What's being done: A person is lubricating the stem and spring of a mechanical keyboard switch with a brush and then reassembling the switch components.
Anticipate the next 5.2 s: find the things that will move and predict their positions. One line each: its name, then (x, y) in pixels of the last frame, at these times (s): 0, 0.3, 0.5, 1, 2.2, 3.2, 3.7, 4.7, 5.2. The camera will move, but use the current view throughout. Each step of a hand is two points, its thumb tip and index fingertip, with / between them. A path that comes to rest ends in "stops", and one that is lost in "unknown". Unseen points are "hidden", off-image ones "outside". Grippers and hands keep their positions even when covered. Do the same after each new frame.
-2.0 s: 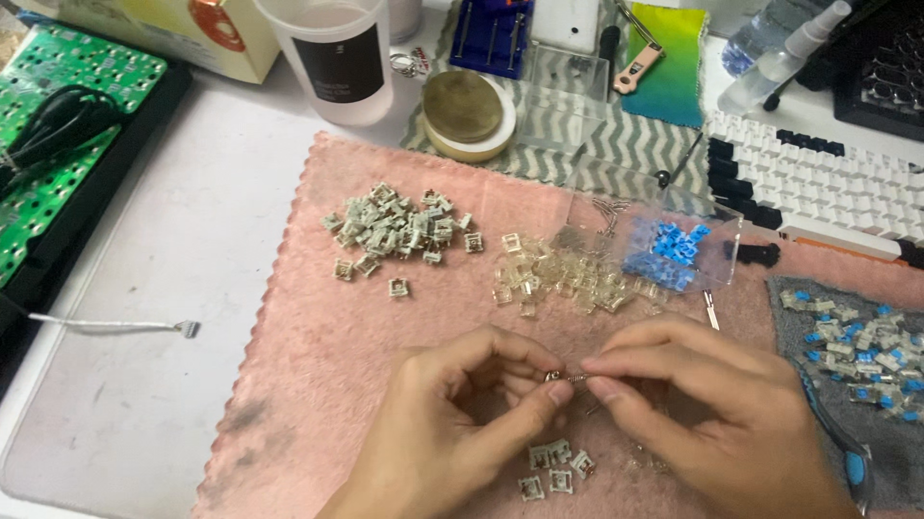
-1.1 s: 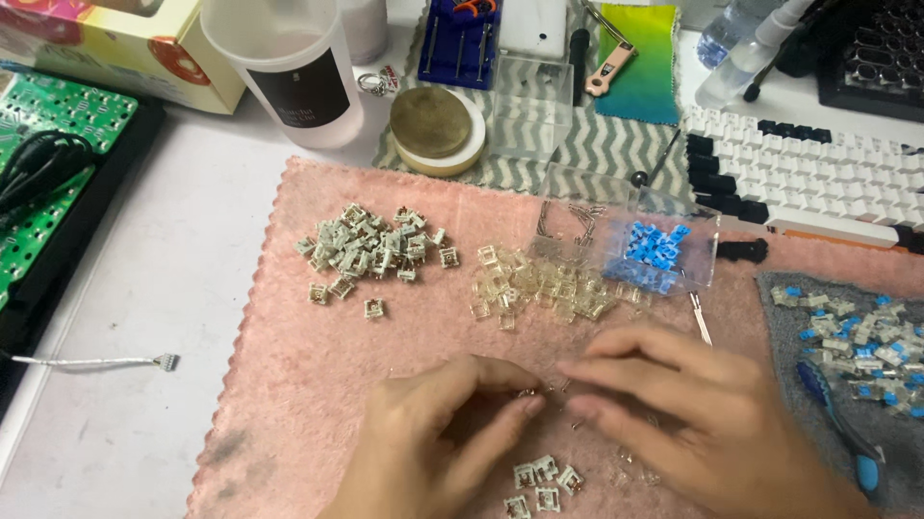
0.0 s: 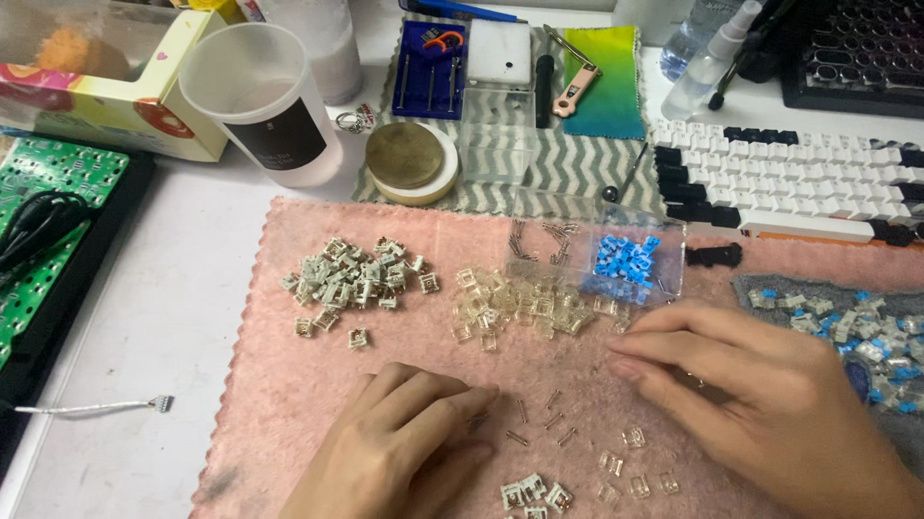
handful of blue switch stems: hidden hidden hidden hidden hidden hidden (666, 282) (677, 450) (692, 449)
left hand: (488, 437)/(493, 388) (474, 440)/(476, 391) (456, 401)/(461, 395) (465, 393)/(464, 394) (457, 407)/(468, 395) (455, 407)/(467, 396) (457, 410)/(467, 399) (452, 402)/(460, 389) (449, 403)/(454, 388)
right hand: (635, 381)/(619, 351) (723, 300)/(697, 279) (725, 275)/(674, 253) (617, 347)/(593, 270) (615, 313)/(616, 292) (658, 323)/(628, 300) (668, 307)/(638, 287) (712, 483)/(674, 442) (747, 473)/(706, 445)

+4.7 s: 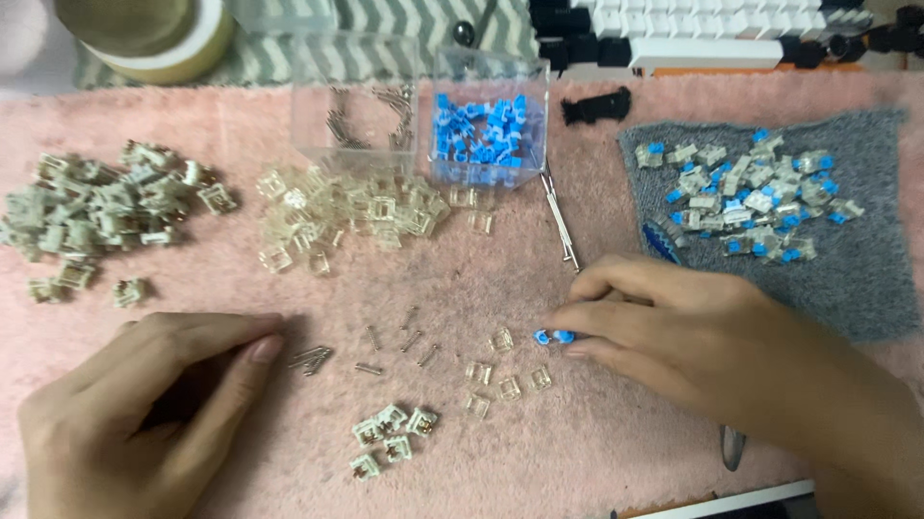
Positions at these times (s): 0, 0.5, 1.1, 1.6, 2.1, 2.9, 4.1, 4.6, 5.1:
blue switch stem: hidden hidden hidden hidden hidden hidden (567, 327) (592, 387) (514, 480)
clear switch top housing: (501, 340) (501, 340) (501, 340) (501, 340) (501, 340) (501, 340) hidden (474, 340) (451, 445)
left hand: (269, 344)/(278, 325) (274, 343)/(276, 323) (273, 341)/(278, 322) (273, 343)/(283, 325) (271, 344)/(281, 329) (268, 350)/(282, 331) (500, 353)/(488, 359) (465, 361)/(500, 308) (432, 499)/(444, 420)
right hand: (587, 365)/(548, 331) (622, 350)/(583, 327) (623, 326)/(583, 293) (607, 319)/(596, 301) (634, 279)/(602, 273) (589, 325)/(575, 317) (598, 330)/(583, 315) (621, 388)/(615, 371) (556, 492)/(540, 468)

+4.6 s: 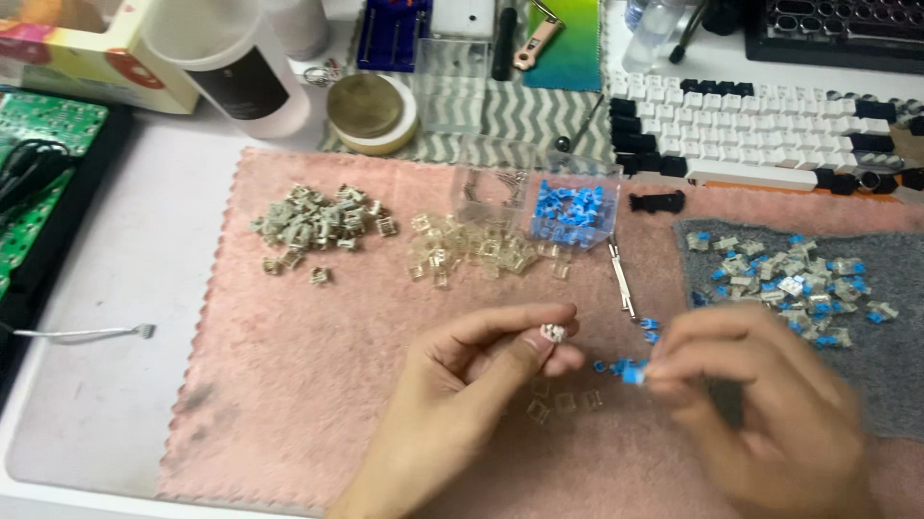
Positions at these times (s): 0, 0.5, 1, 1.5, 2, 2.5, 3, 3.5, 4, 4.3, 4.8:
small metal spring: (506, 359) (506, 359) (506, 359) (506, 359) (506, 359) (506, 359) (498, 366) (459, 401) (442, 400) (444, 398) (449, 398)
blue switch stem: (634, 373) (572, 420) (559, 461) (534, 461) (495, 456) (374, 371) (409, 388) (419, 401) (416, 401) (417, 395) (422, 394)
clear switch top housing: (552, 333) (530, 392) (539, 465) (528, 471) (498, 458) (373, 370) (413, 389) (428, 401) (425, 400) (426, 394) (430, 393)
left hand: (545, 340)/(573, 315) (516, 417)/(528, 374) (534, 503)/(517, 432) (498, 498)/(481, 441) (499, 473)/(506, 435) (363, 387)/(381, 354) (410, 416)/(419, 372) (422, 430)/(431, 389) (418, 429)/(427, 385) (418, 422)/(427, 373) (425, 420)/(433, 378)
right hand: (655, 373)/(652, 366) (602, 427)/(591, 416) (586, 467)/(575, 458) (567, 456)/(559, 463) (574, 456)/(535, 439) (560, 376)/(550, 362) (502, 371)/(505, 364) (464, 404)/(468, 393) (472, 404)/(462, 375) (510, 419)/(503, 402) (502, 425)/(492, 410)

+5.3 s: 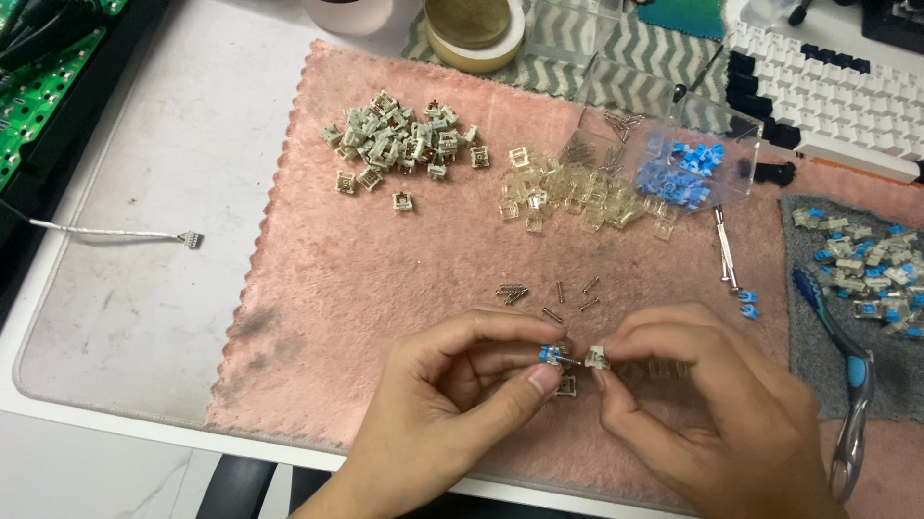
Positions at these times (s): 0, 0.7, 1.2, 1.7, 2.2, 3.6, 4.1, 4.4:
small metal spring: (572, 360) (562, 356) (552, 359) (553, 355) (559, 362) hidden hidden hidden
blue switch stem: (547, 353) (543, 354) (548, 359) (548, 358) (549, 362) (558, 388) (566, 406) (567, 405)
clear switch top housing: (554, 355) (550, 354) (556, 360) (556, 359) (558, 363) (568, 389) (575, 406) (575, 407)
off-white switch bottom housing: (596, 356) (598, 360) (589, 365) (592, 363) (587, 365) (581, 389) (586, 406) (585, 407)
left hand: (550, 383)/(556, 340) (547, 383)/(552, 336) (554, 385)/(560, 347) (555, 385)/(563, 345) (557, 386)/(565, 346) (566, 410)/(564, 375) (566, 426)/(564, 396) (568, 425)/(569, 392)
right hand: (602, 370)/(614, 352) (605, 385)/(633, 353) (604, 396)/(644, 350) (608, 393)/(644, 353) (603, 394)/(634, 357) (596, 392)/(585, 376) (588, 411)/(585, 390) (583, 405)/(582, 390)

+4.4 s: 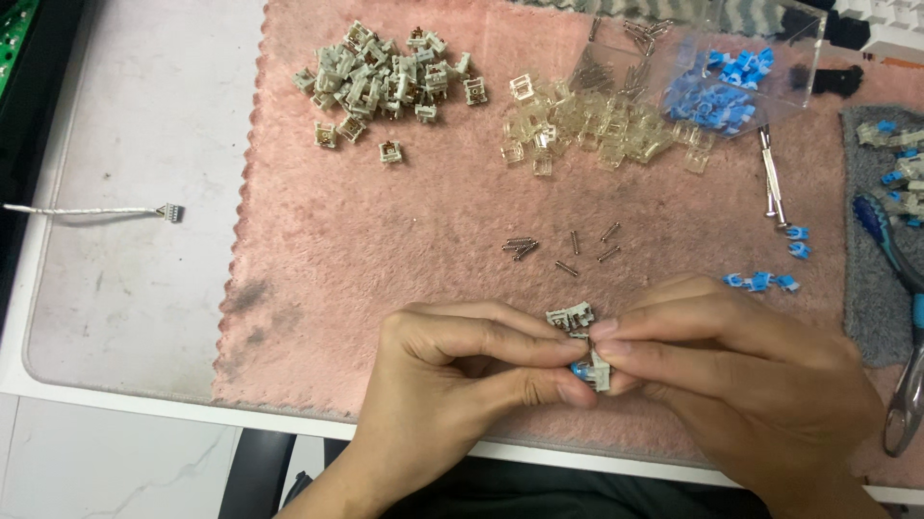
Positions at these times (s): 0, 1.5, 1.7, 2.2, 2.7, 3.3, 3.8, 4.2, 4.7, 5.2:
blue switch stem: (580, 371) (576, 412) (576, 416) (559, 380) (562, 386) (577, 383) (565, 364) (559, 366) (557, 355) (575, 346)
clear switch top housing: (589, 372) (587, 414) (587, 417) (571, 380) (575, 387) (583, 383) (576, 367) (570, 367) (567, 355) (584, 349)
off-white switch bottom housing: (601, 372) (599, 418) (597, 419) (587, 385) (592, 389) (596, 390) (591, 369) (582, 367) (580, 354) (594, 351)
left hand: (581, 393)/(581, 357) (584, 454)/(595, 378) (585, 450)/(598, 384) (583, 409)/(565, 349) (571, 422)/(562, 365) (570, 392)/(576, 395) (576, 388)/(571, 339) (578, 384)/(582, 351) (582, 371)/(579, 331) (573, 373)/(570, 318)
right hand: (600, 368)/(597, 352) (647, 460)/(615, 415) (657, 455)/(618, 423) (608, 408)/(604, 368) (611, 414)/(596, 377) (591, 404)/(603, 376) (597, 379)/(591, 361) (585, 384)/(590, 363) (586, 370)/(586, 353) (607, 385)/(661, 349)

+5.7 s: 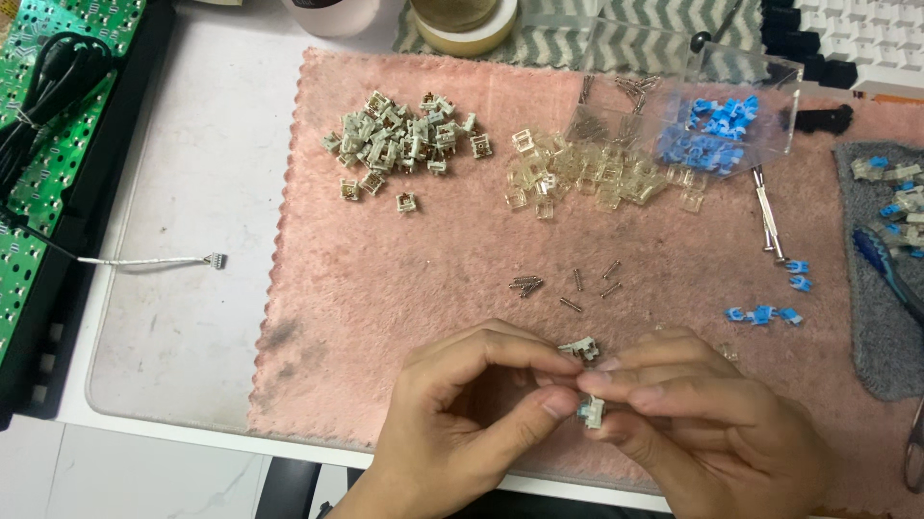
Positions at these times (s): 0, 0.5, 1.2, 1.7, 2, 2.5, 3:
blue switch stem: (583, 411) (615, 390) (565, 398) (629, 423) (846, 472) hidden hidden
clear switch top housing: (589, 412) (617, 398) (576, 405) (739, 444) (862, 473) hidden hidden
off-white switch bottom housing: (596, 412) (619, 405) (585, 412) (751, 447) (876, 473) (893, 467) (868, 466)
left hand: (572, 397)/(571, 370) (583, 409)/(604, 386) (574, 418)/(557, 348) (566, 419)/(572, 359) (917, 490)/(920, 464) outside (855, 480)/(878, 451)
right hand: (601, 429)/(646, 397) (614, 418)/(689, 389) (608, 425)/(625, 421) outside/(728, 458) (815, 480)/(836, 434) (818, 485)/(858, 448) (848, 474)/(864, 497)

